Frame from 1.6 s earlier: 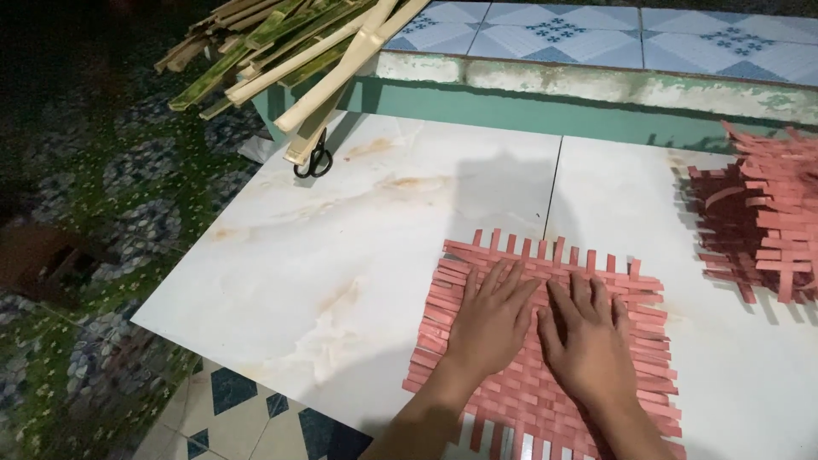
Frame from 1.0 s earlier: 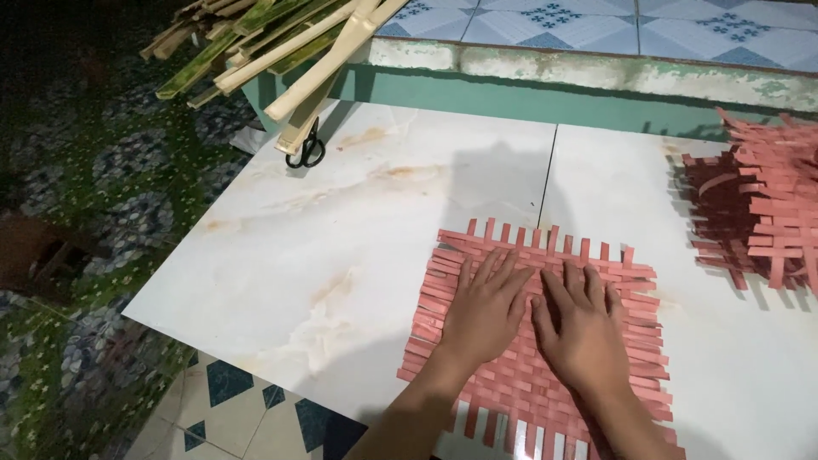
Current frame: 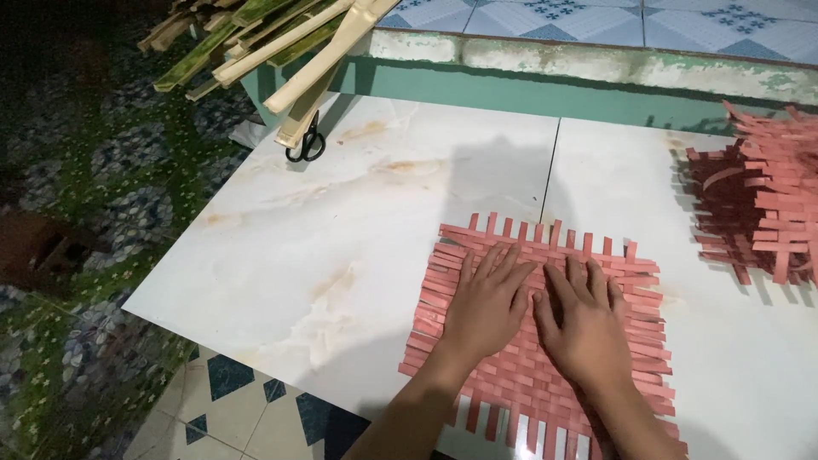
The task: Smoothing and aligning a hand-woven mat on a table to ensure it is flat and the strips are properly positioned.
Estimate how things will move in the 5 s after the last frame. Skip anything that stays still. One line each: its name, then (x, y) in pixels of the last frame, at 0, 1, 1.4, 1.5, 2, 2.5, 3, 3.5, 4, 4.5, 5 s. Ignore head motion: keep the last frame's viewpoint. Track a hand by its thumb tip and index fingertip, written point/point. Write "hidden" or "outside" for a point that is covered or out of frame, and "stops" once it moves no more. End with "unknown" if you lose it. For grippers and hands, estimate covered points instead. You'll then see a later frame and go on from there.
left hand: (528, 289)/(534, 264) (525, 289)/(532, 264) (523, 289)/(532, 265) (522, 289)/(533, 265) (518, 290)/(532, 268) (517, 289)/(524, 259) (520, 290)/(519, 259) (523, 292)/(526, 260) (518, 288)/(522, 247) (521, 285)/(517, 241) (525, 286)/(525, 243)

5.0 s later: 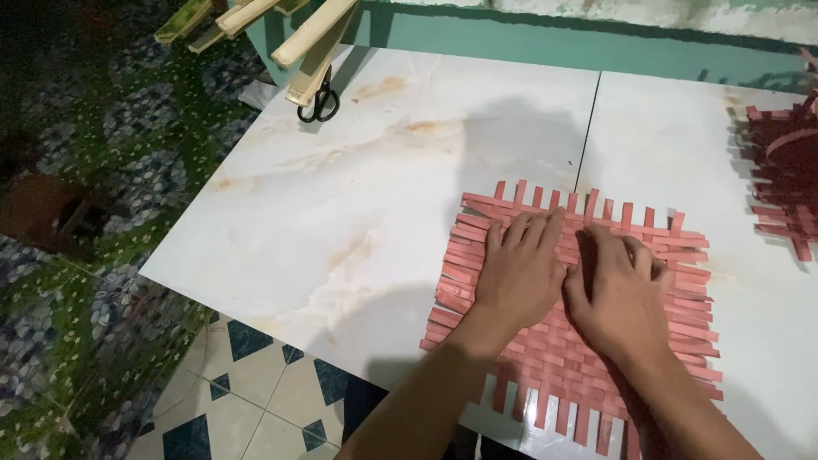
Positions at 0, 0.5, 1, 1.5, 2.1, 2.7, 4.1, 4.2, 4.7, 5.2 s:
left hand: (558, 259)/(561, 211) (560, 259)/(557, 212) (558, 259)/(556, 215) (552, 252)/(532, 209) (549, 253)/(525, 218) (514, 326)/(544, 275) (548, 291)/(508, 244) (550, 291)/(510, 244) (529, 268)/(519, 232) (548, 256)/(509, 202)
right hand: (575, 271)/(581, 237) (576, 267)/(582, 236) (576, 271)/(596, 242) (581, 257)/(645, 232) (588, 262)/(642, 230) (590, 264)/(621, 245) (586, 276)/(620, 240) (583, 281)/(617, 245) (580, 289)/(620, 233) (587, 286)/(642, 233)

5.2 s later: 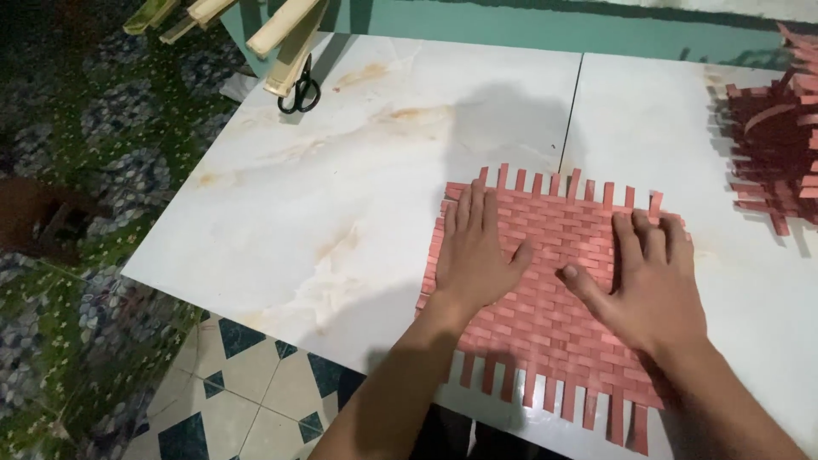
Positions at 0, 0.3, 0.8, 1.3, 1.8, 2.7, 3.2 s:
left hand: (530, 239)/(491, 187) (508, 234)/(493, 192) (457, 198)/(452, 176) (451, 206)/(453, 178) (455, 209)/(457, 182) (468, 211)/(471, 191) (456, 196)/(466, 182)
right hand: (568, 268)/(623, 213) (576, 251)/(632, 209) (648, 235)/(653, 212) (641, 247)/(649, 212) (643, 248)/(654, 220) (647, 248)/(651, 233) (682, 236)/(656, 216)

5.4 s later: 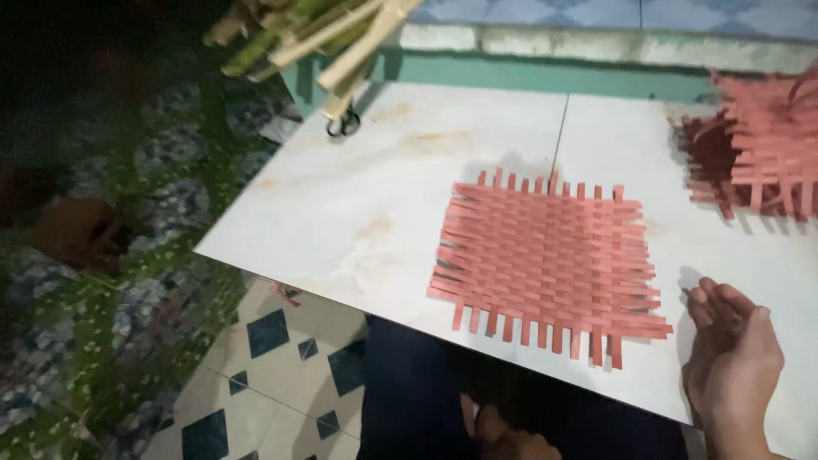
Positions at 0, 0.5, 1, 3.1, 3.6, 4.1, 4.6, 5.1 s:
right hand: (765, 311)/(723, 294) (718, 274)/(709, 265) (717, 316)/(715, 302) unknown

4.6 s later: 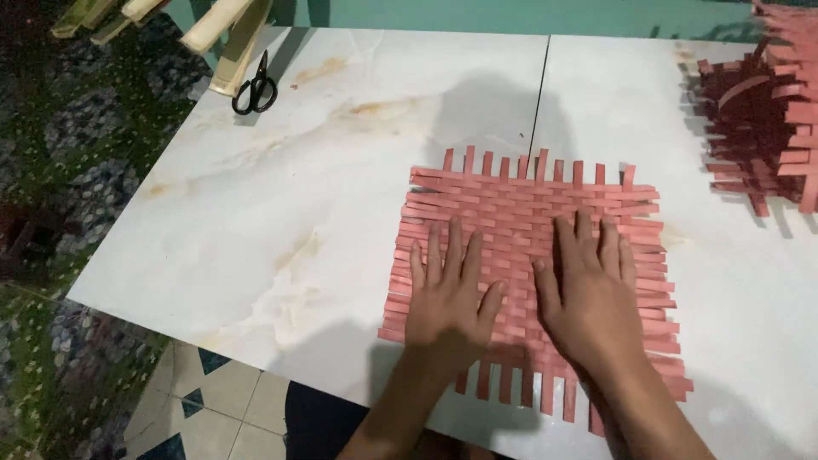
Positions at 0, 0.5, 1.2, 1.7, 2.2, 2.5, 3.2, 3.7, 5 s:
left hand: (504, 281)/(477, 230) (502, 285)/(476, 233) (502, 287)/(477, 241) (502, 287)/(475, 237) (513, 292)/(482, 241) (514, 294)/(480, 234) (405, 262)/(397, 236) (530, 301)/(515, 238) (540, 322)/(526, 264)
right hand: (539, 263)/(559, 220) (536, 266)/(565, 219) (534, 268)/(565, 224) (534, 267)/(565, 223) (525, 270)/(540, 241) (534, 273)/(542, 249) (665, 273)/(662, 262) (653, 248)/(637, 266) (617, 317)/(634, 275)

